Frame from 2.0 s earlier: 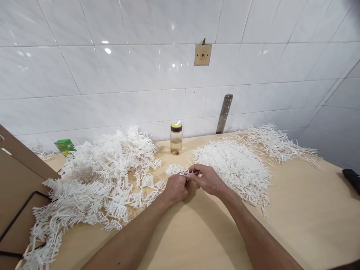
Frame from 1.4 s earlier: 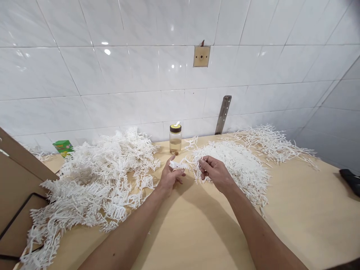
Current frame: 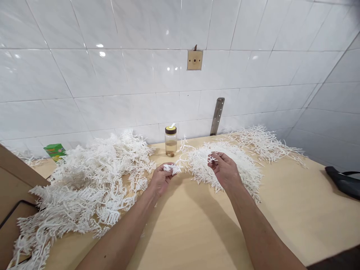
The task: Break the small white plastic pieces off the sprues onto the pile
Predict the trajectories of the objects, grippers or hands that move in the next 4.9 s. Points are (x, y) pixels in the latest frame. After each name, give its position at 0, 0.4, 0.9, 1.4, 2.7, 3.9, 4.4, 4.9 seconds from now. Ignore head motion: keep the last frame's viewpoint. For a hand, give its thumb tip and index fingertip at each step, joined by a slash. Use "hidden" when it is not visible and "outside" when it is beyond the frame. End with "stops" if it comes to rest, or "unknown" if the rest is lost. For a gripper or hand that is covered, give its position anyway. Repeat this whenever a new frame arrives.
white plastic sprue with small pieces: (174, 167) (183, 169) (180, 174) (170, 166) (175, 171) (181, 172) (180, 177) (182, 175)
left hand: (174, 172)/(172, 165) (171, 162)/(176, 166) (181, 170)/(179, 169) (172, 165)/(169, 163) (172, 165)/(172, 173) (182, 176)/(181, 172) (179, 177)/(181, 173) (181, 174)/(180, 174)
right hand: (212, 152)/(214, 156) (198, 159)/(201, 162) (191, 166)/(192, 167) (184, 167)/(183, 166) (184, 168)/(185, 169) (188, 163)/(190, 166) (189, 166)/(187, 164) (186, 165)/(187, 170)

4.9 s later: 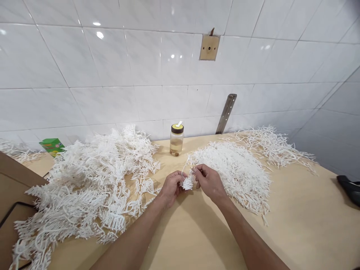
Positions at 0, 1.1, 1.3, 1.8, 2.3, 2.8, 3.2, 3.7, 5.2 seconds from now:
left hand: (188, 178)/(186, 178) (187, 176)/(187, 180) (187, 177)/(187, 181) (187, 178)/(187, 182) (185, 177)/(187, 182) (184, 181)/(183, 187) (184, 177)/(184, 181) (187, 177)/(185, 183) (184, 178)/(180, 182)
right hand: (193, 168)/(193, 174) (191, 174)/(193, 179) (190, 175)/(192, 180) (192, 176)/(192, 182) (191, 176)/(192, 182) (191, 175)/(190, 179) (201, 173)/(195, 172) (190, 175)/(189, 177) (187, 176)/(187, 178)

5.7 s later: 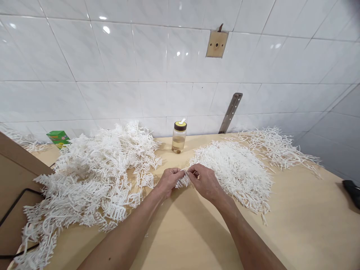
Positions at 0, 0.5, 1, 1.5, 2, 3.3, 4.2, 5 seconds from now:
left hand: (187, 173)/(181, 178) (188, 172)/(185, 178) (189, 172)/(185, 178) (187, 171)/(184, 177) (187, 172)/(186, 178) (190, 169)/(185, 178) (192, 173)/(188, 175) (189, 169)/(189, 173)
right hand: (190, 173)/(189, 176) (192, 172)/(191, 177) (197, 169)/(197, 173) (199, 173)/(194, 173) (193, 175)/(192, 179) (193, 170)/(195, 174) (194, 172)/(194, 174) (193, 178)/(189, 178)

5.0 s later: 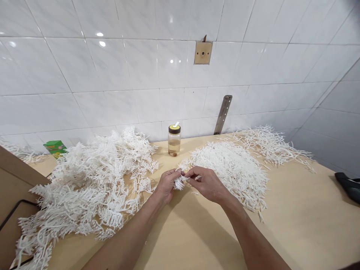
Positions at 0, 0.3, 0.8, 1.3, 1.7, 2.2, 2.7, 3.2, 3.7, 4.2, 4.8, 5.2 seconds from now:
left hand: (184, 170)/(185, 175) (186, 171)/(185, 176) (188, 176)/(186, 179) (189, 176)/(187, 180) (188, 176)/(184, 183) (186, 176)/(183, 181) (185, 177)/(184, 182) (189, 178)/(185, 185) (183, 171)/(182, 173) (182, 169)/(181, 173) (174, 164)/(180, 172) (174, 165)/(180, 168)
right hand: (189, 179)/(185, 180) (193, 170)/(191, 173) (193, 176)/(195, 182) (195, 173)/(197, 174) (187, 176)/(187, 178) (190, 175)/(190, 179) (187, 176)/(188, 177) (191, 174)/(190, 179) (210, 167)/(210, 165) (200, 173)/(199, 177) (185, 168)/(187, 176) (182, 177)/(183, 175)

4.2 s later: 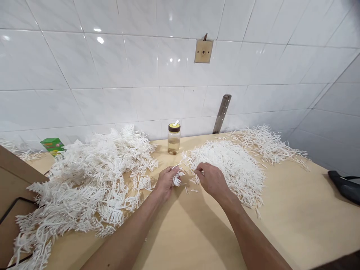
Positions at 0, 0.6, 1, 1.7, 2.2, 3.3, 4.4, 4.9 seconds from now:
left hand: (182, 167)/(181, 171) (174, 162)/(179, 170) (174, 163)/(179, 166) (179, 167)/(177, 169) (179, 168)/(176, 171) (183, 169)/(181, 173) stops
right hand: (199, 171)/(198, 175) (185, 166)/(186, 174) (181, 175)/(183, 172) (189, 173)/(188, 172) (186, 181)/(184, 182) (184, 172)/(185, 176) (188, 169)/(189, 172) (190, 173)/(189, 177)

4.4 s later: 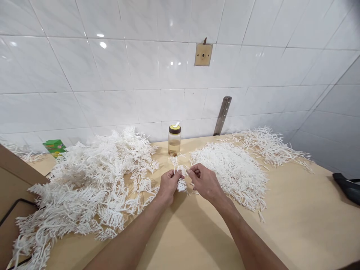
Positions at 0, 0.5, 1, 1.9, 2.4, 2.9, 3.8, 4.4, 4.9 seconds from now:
right hand: (189, 171)/(190, 174) (191, 175)/(190, 179) (190, 175)/(189, 179) (189, 177)/(189, 180) (197, 174)/(198, 175) (191, 170)/(193, 174) (191, 177)/(191, 181) (187, 177)/(189, 183) (188, 174)/(186, 178)

